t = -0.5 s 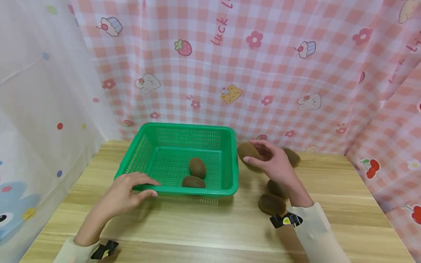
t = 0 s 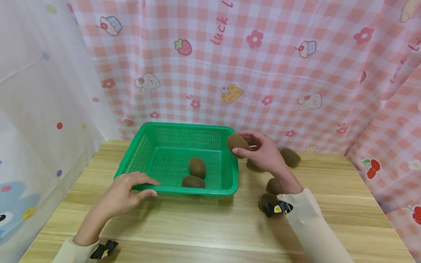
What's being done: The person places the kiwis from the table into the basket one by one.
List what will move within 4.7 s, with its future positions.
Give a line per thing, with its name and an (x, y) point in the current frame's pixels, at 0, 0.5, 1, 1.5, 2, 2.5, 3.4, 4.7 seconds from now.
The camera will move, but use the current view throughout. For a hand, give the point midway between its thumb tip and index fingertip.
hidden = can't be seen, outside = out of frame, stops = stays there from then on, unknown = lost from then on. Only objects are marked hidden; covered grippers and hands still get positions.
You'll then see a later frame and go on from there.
brown kiwi: (237, 145) (232, 140) (224, 138) (215, 135) (211, 135) (207, 136) (217, 154) (217, 154)
right hand: (233, 141) (227, 137) (220, 135) (211, 133) (207, 133) (204, 133) (209, 129) (229, 132)

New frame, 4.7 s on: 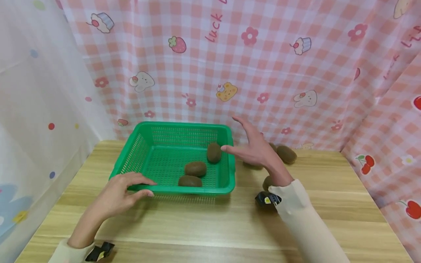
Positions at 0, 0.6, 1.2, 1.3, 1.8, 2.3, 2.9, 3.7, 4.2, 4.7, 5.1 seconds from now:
brown kiwi: (268, 183) (268, 183) (268, 183) (268, 183) (268, 183) (268, 183) (268, 183) (273, 186) (274, 185) (275, 180) (274, 177)
right hand: (225, 131) (245, 135) (262, 143) (264, 144) (270, 153) (272, 164) (272, 172) (268, 179) (269, 178) (270, 173) (270, 170)

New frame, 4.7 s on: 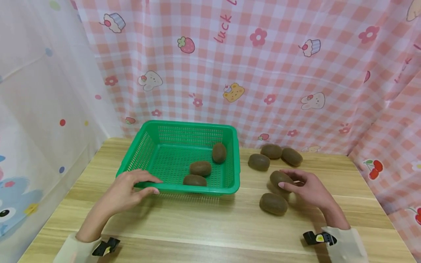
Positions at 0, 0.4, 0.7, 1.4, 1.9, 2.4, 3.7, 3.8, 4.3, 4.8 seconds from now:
brown kiwi: (282, 181) (281, 178) (278, 176) (270, 174) (262, 169) (251, 163) (222, 159) (220, 159) (220, 161) (212, 180)
right hand: (275, 175) (275, 172) (273, 170) (265, 168) (257, 163) (246, 159) (215, 157) stops

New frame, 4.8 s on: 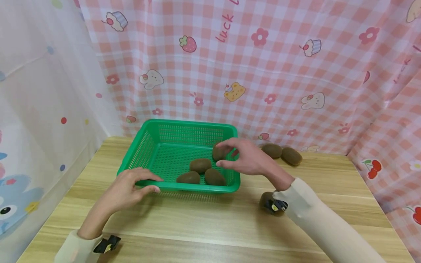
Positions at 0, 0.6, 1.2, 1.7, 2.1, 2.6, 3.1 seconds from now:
right hand: (215, 155) (218, 154) (231, 154) (246, 158) (256, 164) (264, 174) (264, 183)

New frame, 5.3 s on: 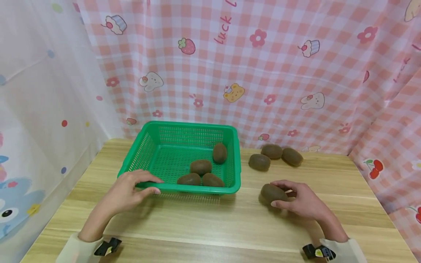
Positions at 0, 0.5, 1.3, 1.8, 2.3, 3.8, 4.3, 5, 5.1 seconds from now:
brown kiwi: (274, 195) (274, 188) (271, 180) (266, 173) (258, 163) (233, 144) (224, 147) (218, 148) (218, 149)
right hand: (267, 190) (267, 184) (265, 177) (260, 170) (253, 161) (228, 144) (220, 146) (215, 149) (215, 149)

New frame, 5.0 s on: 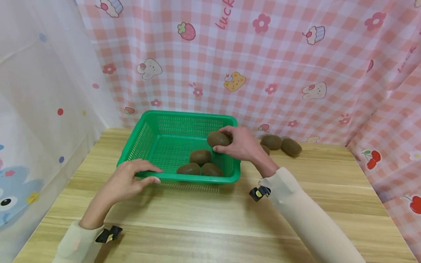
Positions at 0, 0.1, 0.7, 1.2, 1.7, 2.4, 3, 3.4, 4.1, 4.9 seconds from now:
brown kiwi: (218, 140) (218, 140) (215, 158) stops
right hand: (215, 140) (215, 140) (217, 139) (220, 138) (230, 134) (248, 131) (265, 129) (277, 128) (288, 131) (288, 138)

